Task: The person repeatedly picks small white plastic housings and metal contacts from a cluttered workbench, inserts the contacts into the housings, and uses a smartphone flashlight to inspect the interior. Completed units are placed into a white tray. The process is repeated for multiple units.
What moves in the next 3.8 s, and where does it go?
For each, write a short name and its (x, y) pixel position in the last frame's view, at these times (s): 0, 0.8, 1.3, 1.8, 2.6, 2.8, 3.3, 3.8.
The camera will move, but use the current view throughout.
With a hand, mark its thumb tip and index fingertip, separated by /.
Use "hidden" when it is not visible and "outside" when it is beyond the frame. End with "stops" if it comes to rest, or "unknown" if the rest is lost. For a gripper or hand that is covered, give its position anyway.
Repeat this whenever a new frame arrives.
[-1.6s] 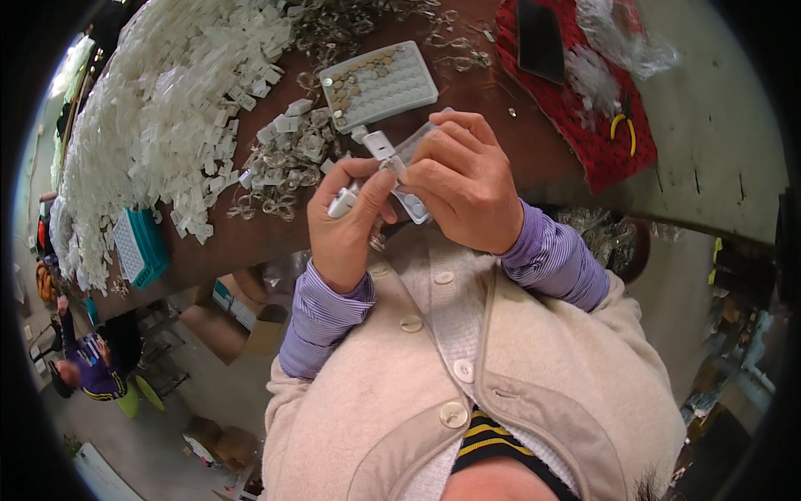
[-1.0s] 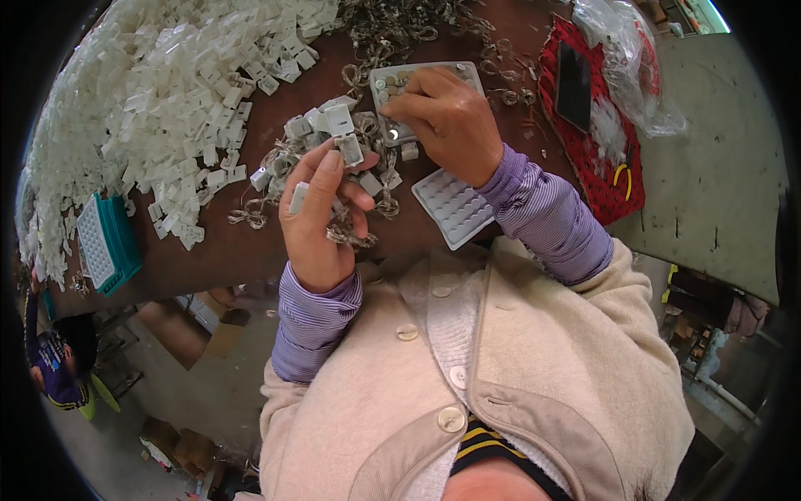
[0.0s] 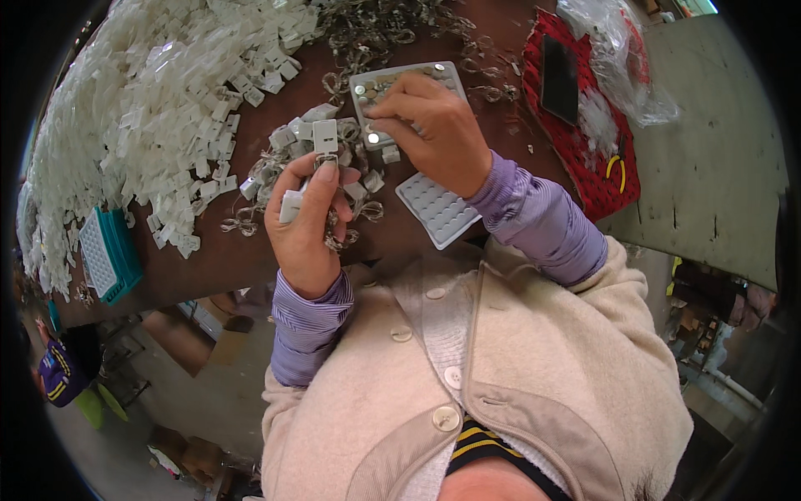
white plastic battery housing with wire: (325, 143) (445, 163) (465, 183) (536, 190) (546, 175) (567, 173) (548, 183) (525, 194)
white plastic battery housing with wire: (292, 207) (388, 207) (406, 204) (504, 184) (507, 169) (532, 169) (498, 181) (477, 188)
left hand: (326, 169)/(328, 154) (441, 190)/(431, 164) (452, 194)/(451, 175) (529, 185)/(524, 190) (546, 171)/(545, 163) (569, 185)/(564, 165) (537, 180)/(541, 168) (524, 203)/(518, 191)
right hand: (384, 123)/(379, 118) (462, 183)/(469, 164) (481, 181)/(497, 167) (532, 210)/(555, 206) (597, 145)/(598, 145) (580, 168)/(579, 170) (565, 189)/(578, 187) (532, 205)/(547, 208)

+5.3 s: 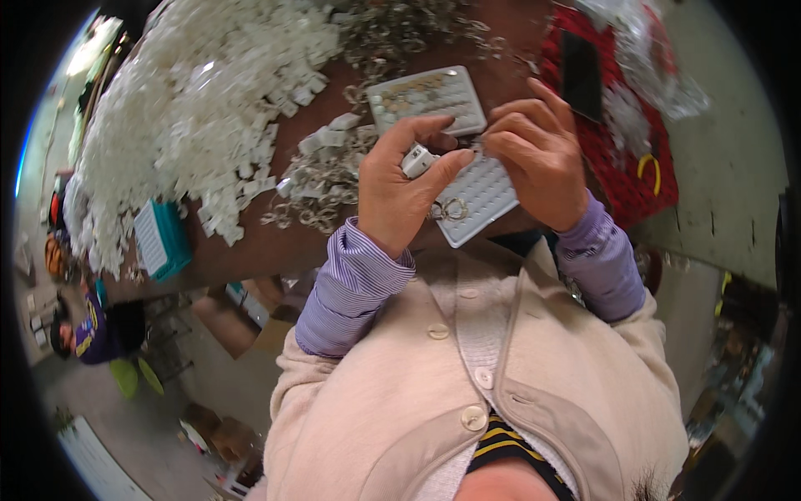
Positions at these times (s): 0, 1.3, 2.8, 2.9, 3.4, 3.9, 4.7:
white plastic battery housing: hidden (401, 151) (436, 177) (441, 172) (335, 148) (361, 143) (396, 150)
coiled LED wire with metal contact: (451, 209) (431, 159) hidden hidden (365, 192) (388, 206) hidden
left hand: (457, 150)/(441, 129) (356, 150)/(367, 135) (435, 187)/(435, 185) (436, 195)/(435, 190) (328, 168)/(337, 155) (348, 167)/(361, 148) (389, 179)/(385, 149)
right hand: (497, 147)/(498, 146) (448, 170)/(450, 167) (470, 199)/(484, 196) (459, 203)/(471, 197) (397, 140)/(395, 132) (412, 122)/(405, 116) (416, 164)/(415, 157)

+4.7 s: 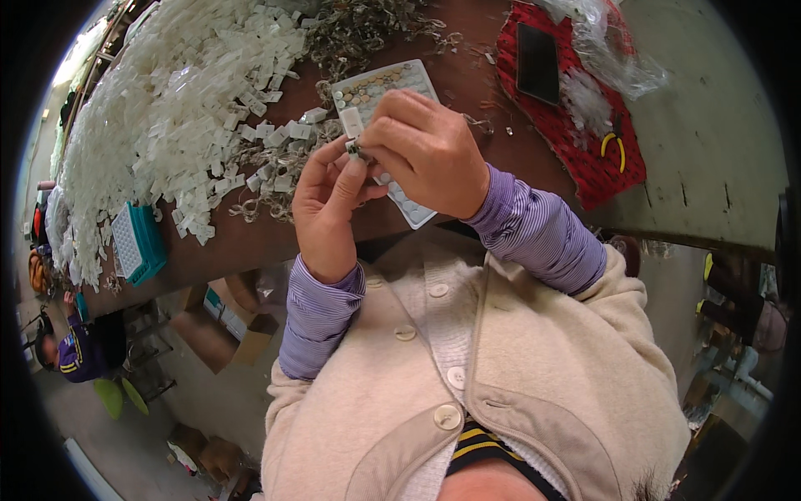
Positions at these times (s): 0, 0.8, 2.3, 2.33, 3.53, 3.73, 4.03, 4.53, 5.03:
white plastic battery housing: (354, 135) (315, 130) (490, 155) (494, 155) (488, 162) (475, 175) (392, 135) (420, 153) (387, 174)
coiled LED wire with metal contact: hidden hidden hidden hidden hidden hidden (416, 165) (422, 188) hidden
coiled LED wire with metal contact: (477, 124) (477, 124) (477, 124) (477, 124) (477, 124) (477, 124) (477, 124) (483, 132) (438, 163)
left hand: (349, 164)/(346, 138) (313, 153)/(319, 136) (478, 154)/(479, 157) (487, 155)/(488, 160) (472, 152)/(483, 157) (472, 180)/(474, 176) (374, 123)/(405, 116) (380, 117)/(433, 127) (411, 168)/(416, 162)
right hand: (373, 146)/(371, 137) (350, 104)/(343, 100) (493, 173)/(515, 170) (499, 173)/(522, 171) (508, 166)/(519, 161) (489, 181)/(496, 176) (473, 128)/(480, 112) (496, 129)/(504, 126) (463, 170)/(471, 157)

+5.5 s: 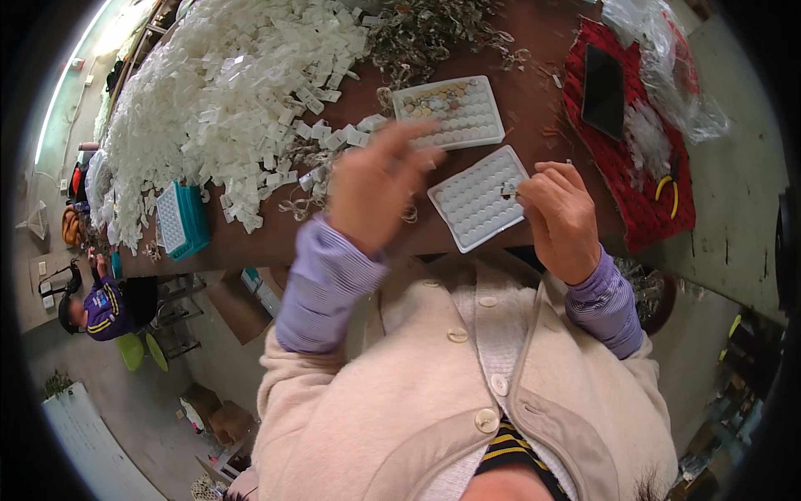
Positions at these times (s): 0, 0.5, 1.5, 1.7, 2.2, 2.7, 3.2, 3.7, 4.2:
white plastic battery housing: hidden (302, 90) (441, 207) (459, 204) (464, 181) (409, 122) (407, 123) (473, 144) (416, 134)
coiled LED wire with metal contact: (511, 190) (490, 185) hidden hidden hidden (438, 172) (436, 179) (464, 204) (426, 193)
left hand: (429, 160)/(428, 135) (304, 100)/(298, 97) (433, 229)/(424, 208) (456, 228)/(450, 212) (461, 201)/(460, 194) (397, 141)/(411, 132) (395, 143)/(409, 129) (474, 177)/(466, 149) (409, 152)/(419, 143)
right hand: (527, 199)/(526, 197) (500, 197)/(496, 189) (459, 245)/(461, 241) (483, 238)/(489, 233) (490, 214)/(498, 217) (469, 96)/(465, 87) (461, 98)/(460, 91) (488, 168)/(491, 158) (469, 106)/(462, 95)

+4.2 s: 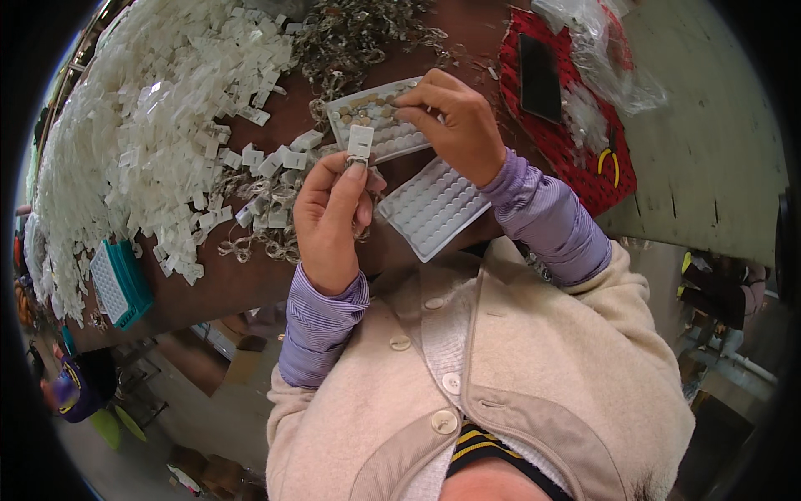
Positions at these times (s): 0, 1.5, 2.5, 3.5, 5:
white plastic battery housing: (359, 147) (426, 170) (513, 187) (547, 187) (446, 158)
coiled LED wire with metal contact: (379, 209) (425, 228) (475, 234) (538, 212) (453, 199)
left hand: (355, 168)/(363, 156) (425, 189)/(421, 175) (502, 184)/(505, 190) (545, 197)/(544, 176) (427, 154)/(447, 145)
right hand: (409, 109)/(401, 99) (461, 195)/(444, 181) (517, 212)/(534, 205) (561, 179)/(564, 165) (469, 156)/(482, 150)

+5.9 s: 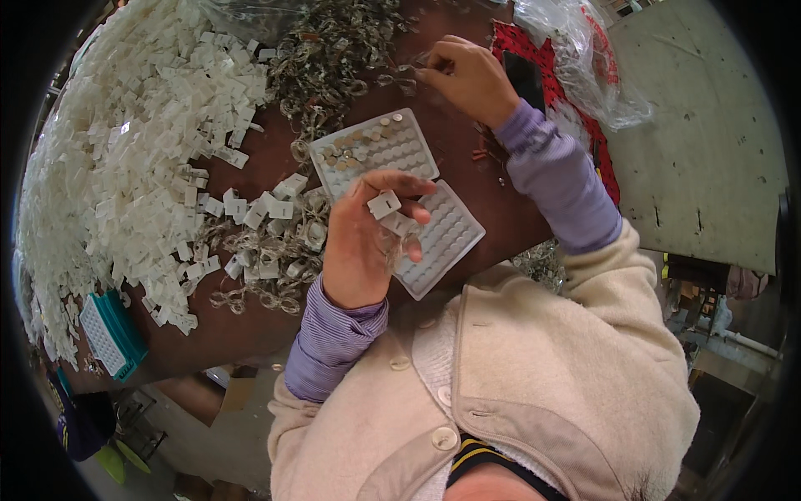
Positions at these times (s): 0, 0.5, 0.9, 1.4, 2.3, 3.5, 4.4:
white plastic battery housing: hidden hidden hidden hidden (316, 157) (424, 256) (391, 254)
coiled LED wire with metal contact: (403, 70) (481, 148) (475, 173) (463, 217) (406, 252) (459, 313) (455, 269)
left hand: (348, 180)/(394, 201) (385, 193)/(401, 166) (433, 205)/(415, 163) (446, 225)/(440, 218) (306, 186)/(286, 163) (423, 282)/(402, 265) (402, 260)/(390, 248)
right hand: (418, 77)/(431, 71) (468, 128)/(466, 135) (481, 154)/(467, 156) (476, 224)/(488, 219) (420, 249)/(425, 245) (447, 286)/(452, 277) (427, 262)/(438, 263)

